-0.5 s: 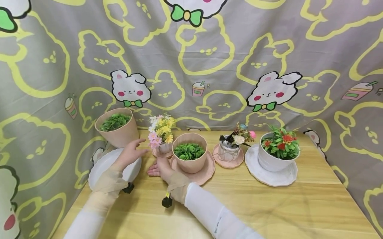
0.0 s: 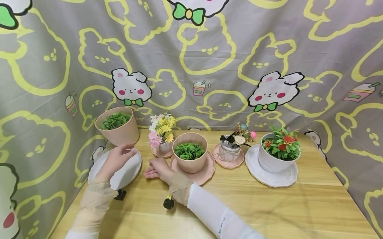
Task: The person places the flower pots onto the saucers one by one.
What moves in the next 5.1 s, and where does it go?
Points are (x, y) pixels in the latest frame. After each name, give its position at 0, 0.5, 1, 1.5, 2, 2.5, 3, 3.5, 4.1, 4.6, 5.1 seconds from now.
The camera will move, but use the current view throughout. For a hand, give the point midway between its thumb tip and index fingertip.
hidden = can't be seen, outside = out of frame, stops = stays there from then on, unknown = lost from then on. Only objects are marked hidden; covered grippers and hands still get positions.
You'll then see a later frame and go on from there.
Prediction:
white scalloped saucer: (116, 170) (116, 170) (116, 170) (115, 170) (120, 170) (127, 170) stops
left hand: (134, 148) (116, 150) (100, 158) (96, 165) (95, 167) (95, 164) (95, 145) (98, 130) (97, 127) stops
right hand: (147, 165) (136, 174) (136, 174) (136, 174) (142, 175) (150, 174) stops

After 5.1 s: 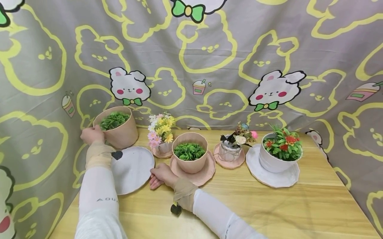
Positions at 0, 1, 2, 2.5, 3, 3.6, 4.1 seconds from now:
large beige pot with green plant: (117, 127) (117, 129) (118, 149) (120, 156) stops
left hand: (93, 128) (89, 126) (89, 148) (90, 154) (91, 155) (89, 152) (84, 143)

